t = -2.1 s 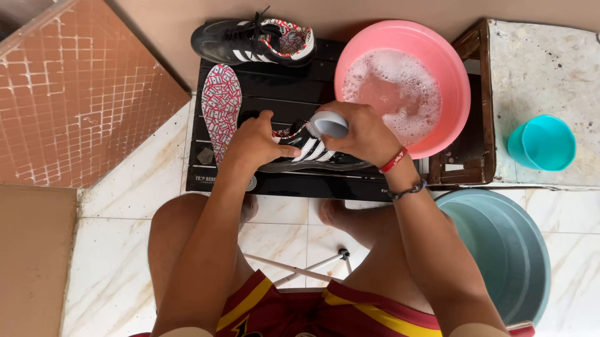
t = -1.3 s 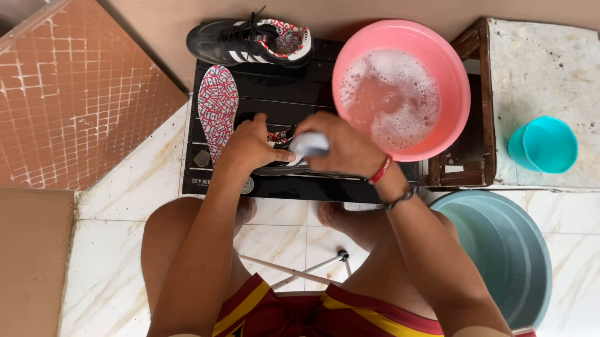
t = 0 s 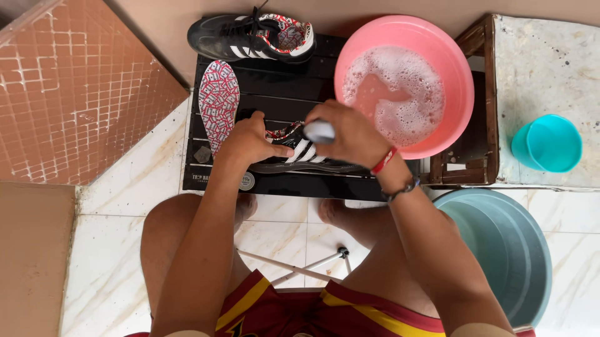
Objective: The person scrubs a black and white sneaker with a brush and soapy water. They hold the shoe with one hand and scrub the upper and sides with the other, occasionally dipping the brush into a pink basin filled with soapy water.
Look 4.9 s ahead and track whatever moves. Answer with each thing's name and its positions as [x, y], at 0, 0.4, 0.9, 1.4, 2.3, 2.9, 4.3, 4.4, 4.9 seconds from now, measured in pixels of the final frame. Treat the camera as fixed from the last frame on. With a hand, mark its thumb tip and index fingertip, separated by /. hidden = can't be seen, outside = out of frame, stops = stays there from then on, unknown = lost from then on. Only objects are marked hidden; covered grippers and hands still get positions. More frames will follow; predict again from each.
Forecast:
black sneaker with white stripes: [304, 150] [300, 157] [308, 141] [296, 144] [306, 143] [299, 145] [312, 141] [302, 144] [291, 133]
grey-white scrub brush: [320, 131] [313, 149] [337, 125] [319, 151] [328, 129] [317, 143] [335, 122] [320, 142] [305, 157]
left hand: [294, 156]/[261, 117] [294, 154]/[263, 116] [297, 142]/[267, 108] [299, 140]/[269, 105] [299, 136]/[268, 105] [300, 135]/[271, 105] [301, 135]/[269, 102] [302, 133]/[269, 106] [296, 140]/[267, 105]
right hand: [316, 147]/[307, 123] [309, 165]/[298, 143] [331, 140]/[318, 119] [316, 168]/[301, 146] [322, 142]/[309, 127] [310, 158]/[299, 138] [330, 135]/[326, 121] [315, 157]/[309, 143] [301, 171]/[298, 160]

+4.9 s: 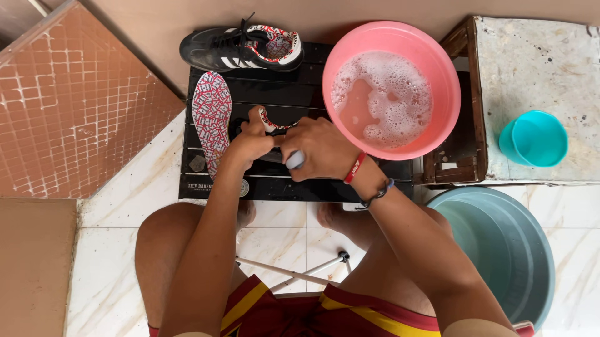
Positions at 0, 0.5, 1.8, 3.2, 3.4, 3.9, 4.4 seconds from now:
black sneaker with white stripes: [283, 137] [290, 150] [290, 151] [303, 145] [288, 129] [274, 134] [280, 147]
grey-white scrub brush: [296, 159] [304, 141] [301, 139] [308, 119] [286, 164] [283, 154] [291, 141]
left hand: [288, 143]/[259, 110] [292, 137]/[259, 107] [288, 134]/[263, 106] stops
right hand: [293, 173]/[289, 163] [299, 156]/[291, 145] [297, 150]/[292, 142] [302, 128]/[302, 114] [284, 172]/[280, 162] [282, 161]/[279, 149] [288, 149]/[287, 140]

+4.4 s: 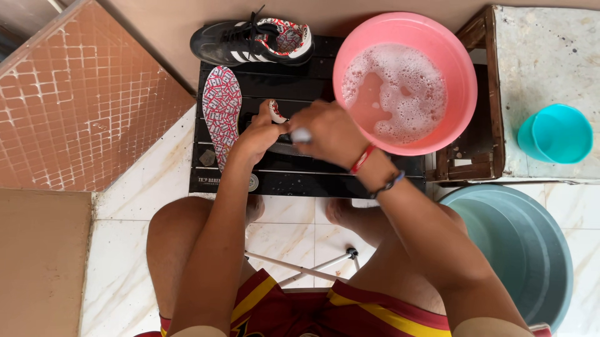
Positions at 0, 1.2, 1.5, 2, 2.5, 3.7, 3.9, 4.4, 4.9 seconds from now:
black sneaker with white stripes: [289, 142] [283, 142] [313, 140] [305, 145] [282, 138] [309, 142] [279, 139] [306, 143] [312, 139]
grey-white scrub brush: [301, 136] [297, 138] [314, 110] [304, 121] [295, 136] [304, 117] [291, 138] [298, 119] [309, 109]
left hand: [295, 124]/[273, 100] [294, 122]/[273, 100] [294, 121]/[272, 99] [289, 118]/[273, 99] [291, 116]/[273, 99] [284, 103]/[274, 98] [276, 91]/[274, 98] [276, 101]/[271, 91] [273, 84]/[269, 94]
right hand: [297, 143]/[296, 134] [290, 151]/[290, 135] [308, 117]/[310, 103] [296, 129]/[302, 114] [287, 148]/[290, 129] [298, 127]/[300, 112] [284, 150]/[286, 132] [289, 130]/[292, 117] [301, 118]/[304, 105]

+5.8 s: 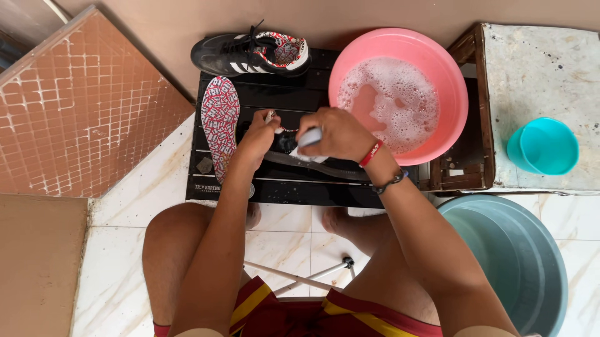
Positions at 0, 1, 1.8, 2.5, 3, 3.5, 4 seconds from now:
grey-white scrub brush: [310, 138] [332, 137] [381, 124] [335, 154] [329, 144] [317, 130] [304, 139]
left hand: [277, 117]/[272, 113] [268, 107]/[271, 116] [278, 107]/[277, 114] [278, 102]/[275, 115] [277, 103]/[275, 115] [277, 105]/[276, 117] [271, 104]/[275, 116]
right hand: [298, 153]/[296, 137] [316, 151]/[313, 134] [362, 131]/[378, 109] [326, 168]/[320, 145] [318, 155]/[318, 132] [305, 141]/[310, 120] [295, 149]/[299, 130]

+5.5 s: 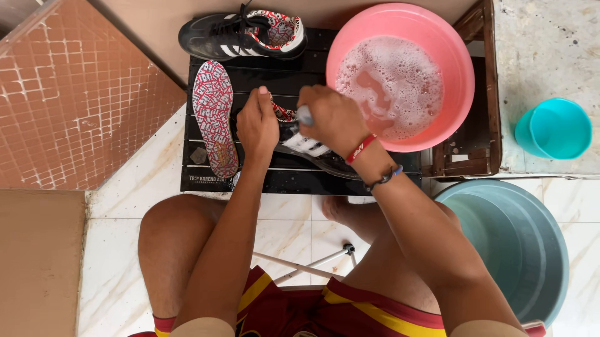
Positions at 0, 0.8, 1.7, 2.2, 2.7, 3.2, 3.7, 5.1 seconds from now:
black sneaker with white stripes: [304, 144] [300, 141] [303, 138] [302, 133] [301, 130] stops
grey-white scrub brush: [306, 116] [314, 124] [321, 133] [317, 141] [307, 153] [316, 135] [305, 146] [305, 152]
left hand: [256, 87]/[269, 108] [255, 85]/[269, 104] [279, 95]/[260, 98] [275, 89]/[265, 97] [269, 93]/[270, 101] [263, 91]/[268, 101] stops
right hand: [303, 125]/[304, 108] [307, 132]/[311, 117] [308, 135]/[311, 121] [318, 153]/[318, 130] [304, 159]/[296, 146] [316, 146]/[316, 128] [306, 153]/[302, 139] [301, 162]/[301, 146]

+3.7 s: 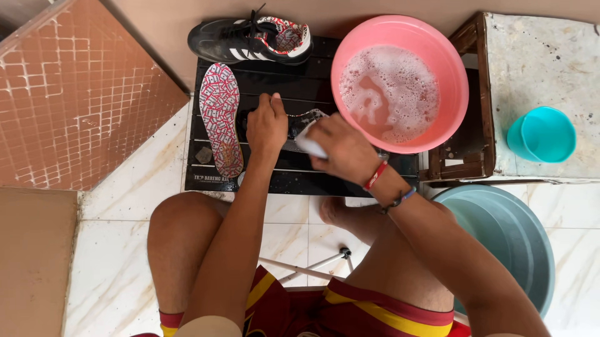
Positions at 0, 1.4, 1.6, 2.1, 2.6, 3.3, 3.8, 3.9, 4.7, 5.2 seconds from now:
grey-white scrub brush: [311, 146] [311, 152] [327, 121] [318, 146] [316, 148] [323, 155] [326, 130] [326, 129] [304, 145] [304, 135]
right hand: [311, 153]/[308, 140] [306, 162]/[307, 145] [319, 131]/[329, 110] [310, 155]/[313, 140] [313, 157]/[314, 143] [321, 167]/[318, 150] [323, 139]/[330, 125] [322, 137]/[329, 124] [300, 151]/[306, 139] [300, 146]/[307, 130]

